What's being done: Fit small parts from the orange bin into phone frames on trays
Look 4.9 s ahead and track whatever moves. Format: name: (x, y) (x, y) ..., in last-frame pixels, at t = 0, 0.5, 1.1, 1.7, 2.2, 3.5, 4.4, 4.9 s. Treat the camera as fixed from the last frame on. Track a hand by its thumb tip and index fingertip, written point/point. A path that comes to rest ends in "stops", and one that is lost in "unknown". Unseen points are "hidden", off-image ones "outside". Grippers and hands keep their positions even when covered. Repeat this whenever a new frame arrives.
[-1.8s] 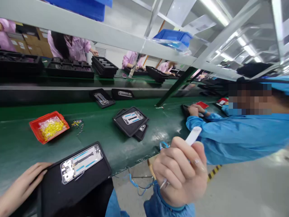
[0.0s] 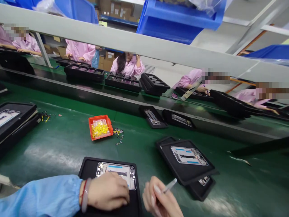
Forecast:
silver tweezers: hidden (142, 149) (135, 151) (131, 144) (127, 138) (121, 139) (120, 137) (117, 138)
left hand: (126, 200)/(128, 203) (117, 146)/(117, 145) (118, 144)/(118, 142) (117, 141)/(118, 142) (117, 139)/(118, 141) (113, 141)/(115, 143) (99, 127)/(98, 129) (105, 132)/(107, 131)

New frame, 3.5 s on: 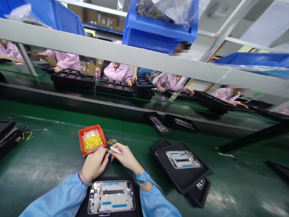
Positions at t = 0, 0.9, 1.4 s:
left hand: (107, 154)/(109, 156) (91, 140)/(90, 142) (97, 146)/(100, 143)

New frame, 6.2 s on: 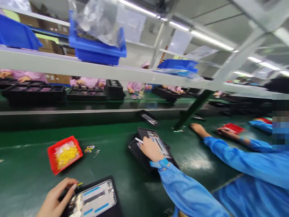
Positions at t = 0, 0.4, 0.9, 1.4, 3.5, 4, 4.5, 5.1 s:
silver tweezers: (140, 141) (92, 180) (83, 169) (74, 142) (122, 204) outside (109, 173) (113, 164)
black tray with phone frame: (93, 200) (93, 200) (93, 200) (93, 200) (98, 205) (99, 206) (93, 190) (93, 191)
small yellow strip: (80, 184) (83, 176) (74, 179) (65, 182) stops
thin dark phone part: hidden hidden hidden hidden hidden (96, 178) (91, 179) (86, 180)
left hand: (75, 190)/(77, 189) (80, 175)/(81, 180) (77, 171)/(79, 174) (54, 158)/(59, 158) unknown
right hand: (143, 144)/(144, 142) (90, 182)/(88, 185) (84, 171)/(80, 174) (73, 146)/(72, 149) (123, 208)/(124, 206) outside (101, 166)/(104, 184) (108, 155)/(110, 167)

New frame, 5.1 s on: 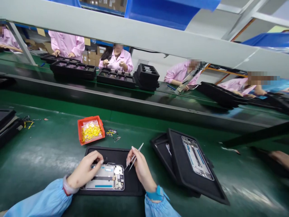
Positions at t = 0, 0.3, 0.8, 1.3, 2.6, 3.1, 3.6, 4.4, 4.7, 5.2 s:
silver tweezers: (135, 157) (144, 160) (163, 182) (165, 194) (177, 168) (136, 214) (137, 200) (137, 183) (128, 165) (125, 168)
black tray with phone frame: (111, 172) (109, 172) (122, 183) (121, 183) (143, 116) stops
black tray with phone frame: (196, 163) (196, 163) (196, 163) (196, 163) (194, 160) (165, 188) (136, 189) (94, 190) stops
thin dark phone part: (105, 160) (96, 157) (99, 178) hidden hidden hidden hidden hidden (107, 175) (105, 173)
left hand: (102, 160)/(101, 165) (91, 160)/(92, 163) (96, 180)/(98, 182) (92, 180)/(93, 173) (86, 164)/(90, 164) (117, 179)/(115, 180) (97, 157)/(93, 156) (101, 196)/(103, 202) (104, 190)/(108, 196) (103, 181)/(107, 186)
right hand: (131, 146)/(130, 157) (137, 152)/(135, 159) (152, 177)/(157, 189) (146, 186)/(148, 178) (169, 170)/(178, 167) (145, 200)/(137, 199) unknown

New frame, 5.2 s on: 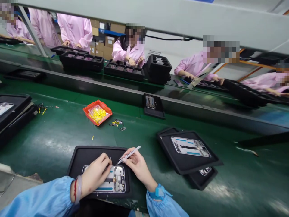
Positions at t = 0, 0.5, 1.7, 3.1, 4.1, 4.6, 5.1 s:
silver tweezers: (129, 155) (129, 158) (128, 164) (128, 159) (126, 161) (124, 166) (123, 164)
thin dark phone part: (110, 159) (110, 159) (110, 161) (110, 161) (110, 164) (109, 166) (108, 166)
left hand: (108, 164)/(111, 169) (108, 166)/(111, 170) (109, 169)/(112, 171) (105, 165)/(106, 168) (105, 163)/(107, 169) (105, 165)/(105, 169) (102, 172)/(107, 170)
right hand: (123, 160)/(126, 155) (123, 161)/(125, 159) (120, 166)/(120, 168) (118, 164)/(120, 160) (116, 165)/(118, 163) (113, 167)/(112, 169) (113, 165)/(112, 167)

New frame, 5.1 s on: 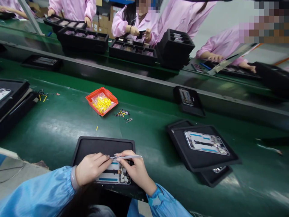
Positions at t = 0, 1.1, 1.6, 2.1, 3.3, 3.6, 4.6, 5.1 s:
silver tweezers: (128, 157) (132, 156) (130, 156) (129, 157) (142, 164) hidden hidden hidden
left hand: (107, 164)/(112, 161) (108, 164)/(112, 160) (109, 164)/(112, 160) (108, 163)/(112, 159) (106, 157)/(114, 156) (115, 155)/(116, 157) (119, 153)/(117, 155) (119, 154)/(118, 153)
right hand: (118, 158)/(117, 159) (120, 158)/(120, 157) (120, 158)/(119, 159) (119, 158)/(118, 157) (137, 161)/(137, 164) unknown

